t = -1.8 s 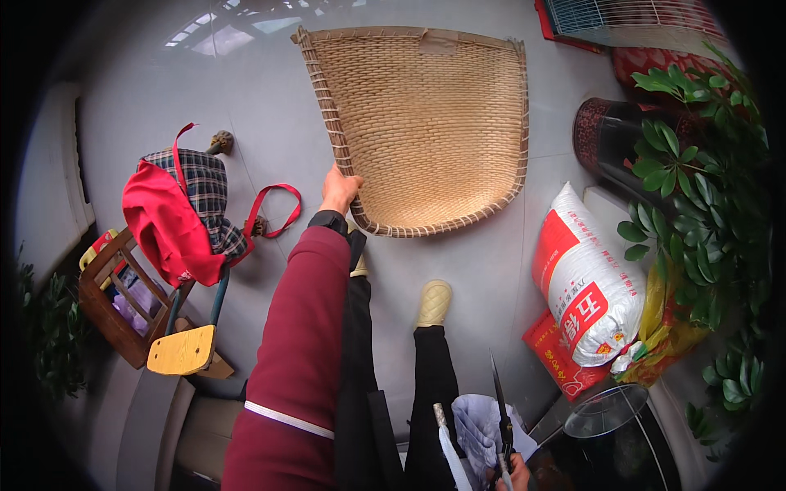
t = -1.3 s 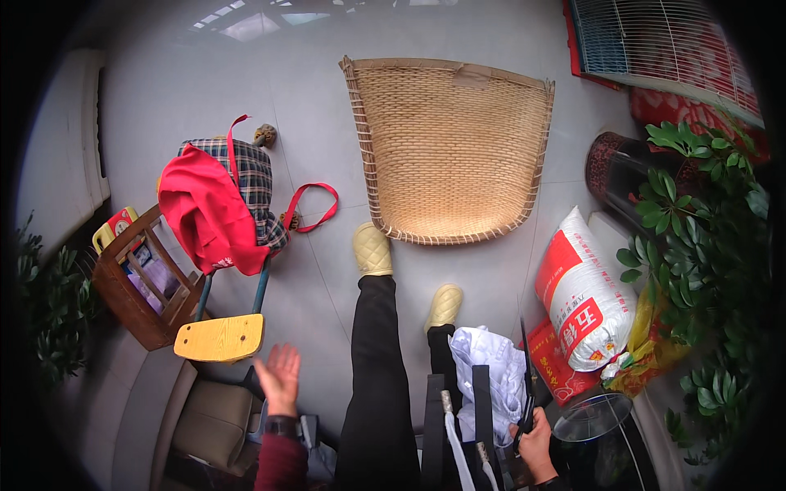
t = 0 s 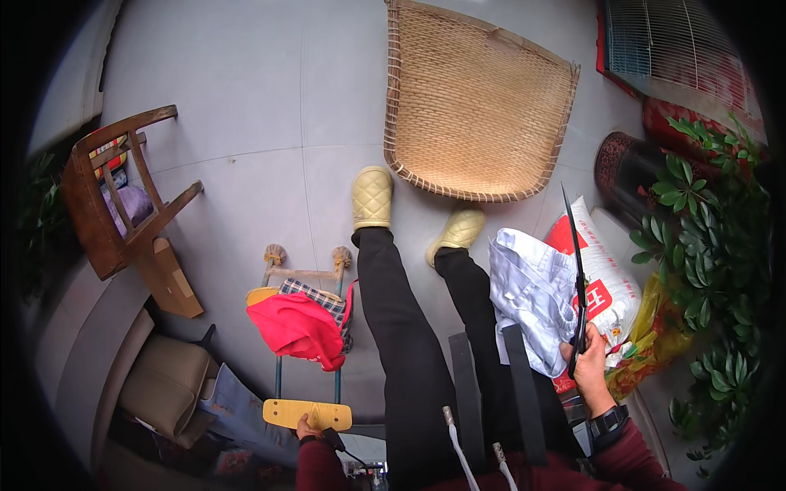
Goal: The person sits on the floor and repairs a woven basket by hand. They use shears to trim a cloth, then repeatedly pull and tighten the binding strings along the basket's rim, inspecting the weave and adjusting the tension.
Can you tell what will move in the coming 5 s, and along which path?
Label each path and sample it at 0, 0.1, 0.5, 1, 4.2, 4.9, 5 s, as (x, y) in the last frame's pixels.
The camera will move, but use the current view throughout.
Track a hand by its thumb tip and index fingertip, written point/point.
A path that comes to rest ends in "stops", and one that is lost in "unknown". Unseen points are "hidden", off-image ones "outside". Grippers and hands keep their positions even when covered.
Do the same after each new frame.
woven winnowing basket: (476, 108) (476, 108) (476, 108) (476, 108) (411, 83) (400, 77) (400, 77)
pale blue cloth: (534, 298) (522, 296) (525, 252) (488, 209) (540, 192) (552, 170) (510, 158)
black shears: (580, 288) (573, 286) (602, 234) (582, 194) (611, 225) (626, 199) (613, 188)
small chair with red and plaid seat cover: (302, 329) (295, 323) (330, 351) (310, 313) (339, 265) stops
left hand: (307, 416)/(314, 420) (298, 405)/(303, 409) (376, 258)/(371, 229) (343, 302)/(337, 299) (356, 96)/(356, 73) (551, 203)/(576, 175) (534, 151)/(547, 142)
right hand: (559, 347)/(573, 337) (552, 345)/(566, 335) (569, 279)/(578, 279) (549, 220)/(558, 216) (588, 260)/(602, 253) (590, 201)/(601, 201) (583, 186)/(586, 188)

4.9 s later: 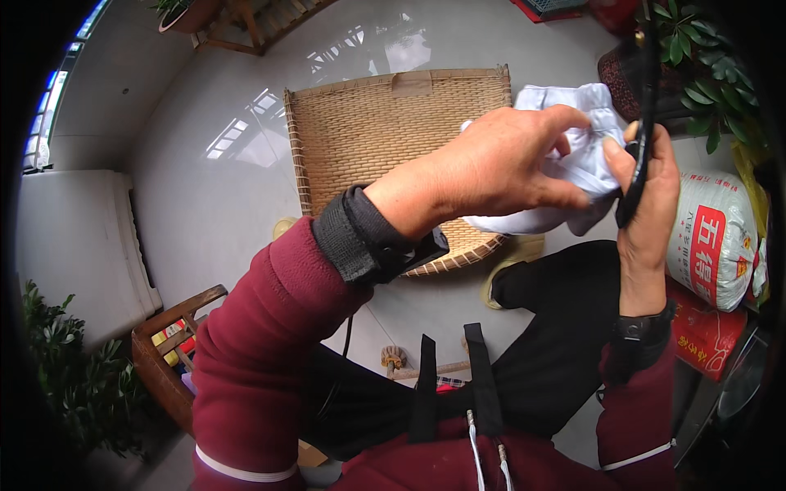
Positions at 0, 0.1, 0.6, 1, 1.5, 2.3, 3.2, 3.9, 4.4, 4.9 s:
pale blue cloth: (571, 153) (518, 173) (367, 88) (413, 106) (562, 136) (536, 163) (549, 177) stops
black shears: (647, 98) (623, 99) (586, 52) (613, 47) (677, 179) (557, 138) (577, 184) (565, 182) (567, 178) (571, 181)
left hand: (576, 188)/(577, 128) (503, 144)/(510, 121) (161, 139)/(158, 132) (238, 134)/(237, 122) (488, 148)/(490, 143) (495, 161)/(480, 151) (406, 128)/(405, 121) (395, 123)/(401, 109) (395, 113)/(396, 106) (401, 125)/(407, 107)
right hand: (617, 144)/(630, 131) (591, 132)/(601, 132) (558, 56)/(580, 40) (596, 75)/(612, 69) (661, 209)/(671, 204) (550, 169)/(555, 169) (564, 215)/(571, 218) stops

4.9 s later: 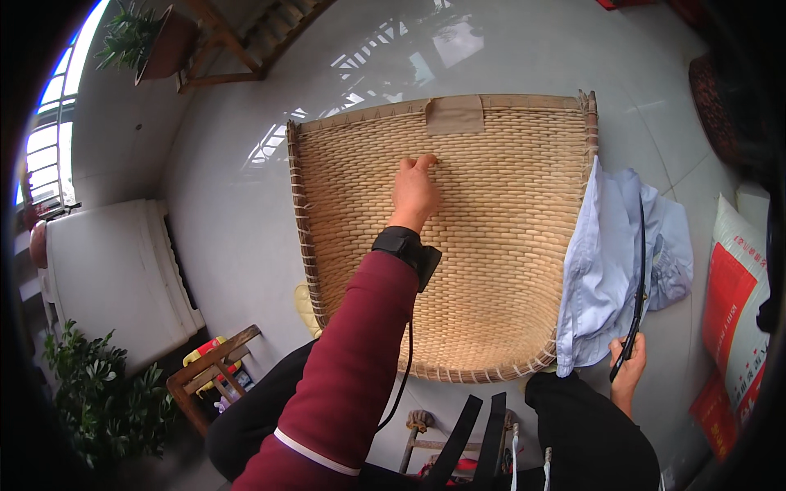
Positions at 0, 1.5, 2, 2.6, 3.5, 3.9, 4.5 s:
pale blue cloth: (618, 258) (618, 258) (675, 247) (604, 240) (599, 249) (619, 242) (597, 242)
black shears: (640, 297) (671, 300) hidden (677, 335) (684, 308) (665, 297) (682, 289)
left hand: (423, 189)/(433, 162) (580, 335)/(567, 320) (763, 208)/(758, 201) (568, 318)/(553, 310) (544, 316)/(541, 316) (568, 334)/(560, 312) (545, 325)/(541, 309)
right hand: (615, 339)/(622, 344) (630, 329)/(638, 332) (733, 367)/(741, 370) (640, 367)/(649, 366) (650, 332)/(660, 332) (630, 323)/(639, 318) (646, 312)/(657, 318)

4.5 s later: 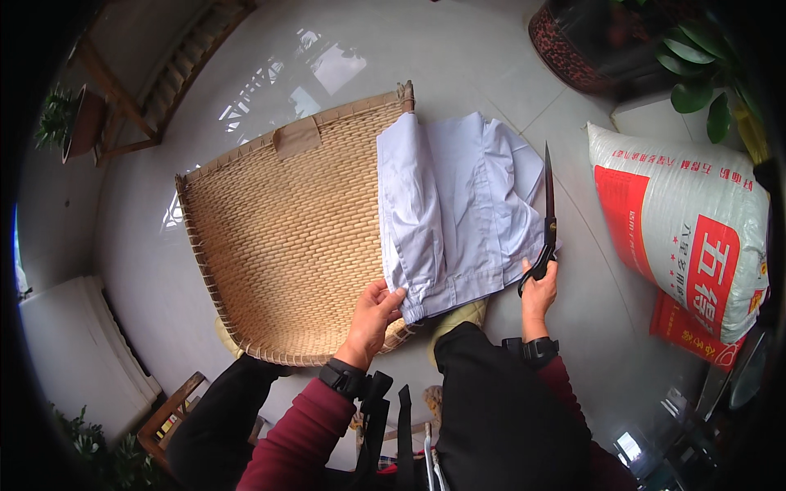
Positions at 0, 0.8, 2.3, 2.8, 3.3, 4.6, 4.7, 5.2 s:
woven winnowing basket: (313, 233) (313, 233) (313, 233) (318, 249) (297, 248) (287, 241) (287, 241) (285, 229)
pale blue cloth: (457, 211) (457, 216) (496, 226) stops
black shears: (550, 227) (533, 228) (558, 264) (528, 319) stops
left hand: (400, 293)/(397, 280) (400, 276)/(394, 271) (365, 299)/(353, 280) (225, 282)/(220, 274) (227, 277)/(220, 266) (225, 272)/(218, 265) (226, 273)/(219, 266) (222, 270)/(214, 261)
right hand: (524, 260)/(542, 263) (516, 261)/(535, 260) (529, 301)/(544, 297) (452, 196)/(453, 199) (395, 194)/(399, 191) (393, 198)/(411, 170) (395, 200)/(412, 170) (398, 194)/(413, 163)

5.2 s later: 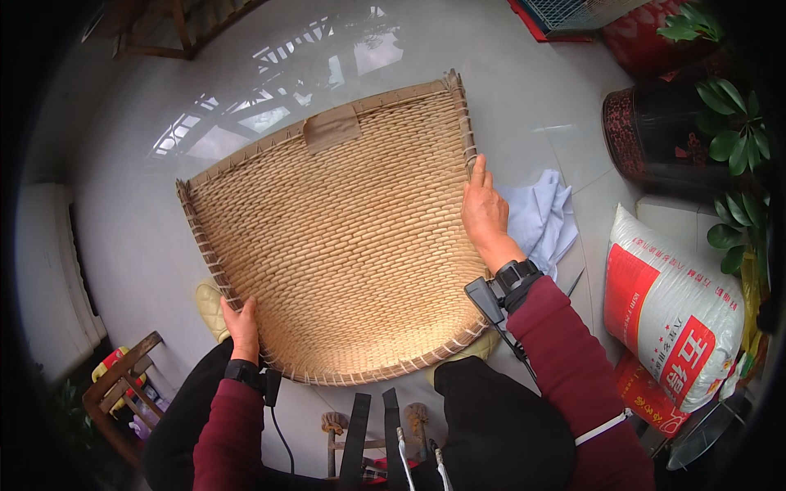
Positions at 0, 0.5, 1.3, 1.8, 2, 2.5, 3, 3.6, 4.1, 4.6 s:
woven winnowing basket: (344, 239) (383, 200) (401, 176) (398, 176) (399, 179) (395, 180) (412, 177) (425, 191) (437, 191) (427, 184)
left hand: (251, 297)/(238, 287) (369, 120)/(362, 95) (473, 55)/(471, 59) (475, 58)/(470, 62) (475, 59)/(468, 63) (478, 57)/(472, 62) (485, 79)/(470, 79) (490, 77)/(483, 79) (490, 72)/(485, 73) (486, 61)/(482, 62)
right hand: (472, 190)/(487, 158) (488, 179)/(499, 141) (492, 170)/(505, 133) (490, 168)/(504, 132) (490, 165)/(504, 133) (480, 124)/(494, 115) (485, 128)/(498, 117) (503, 150)/(502, 128) (500, 155)/(514, 125) (500, 152)/(513, 122)

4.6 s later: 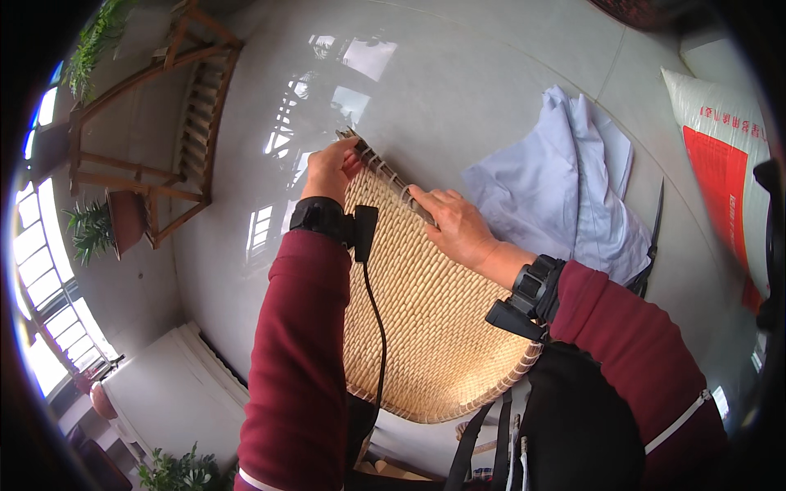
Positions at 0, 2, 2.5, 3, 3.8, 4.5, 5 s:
left hand: (355, 141)/(356, 143) (355, 129)/(358, 121) (362, 133)/(364, 123) (351, 145)/(358, 121) (349, 148)/(359, 135) (356, 148)/(366, 138) (357, 148)/(367, 136)
right hand: (429, 223)/(415, 185) (445, 234)/(441, 193) (463, 239)/(427, 199) (458, 237)/(422, 196) (454, 240)/(426, 201) (450, 242)/(458, 223) (447, 241)/(457, 228)

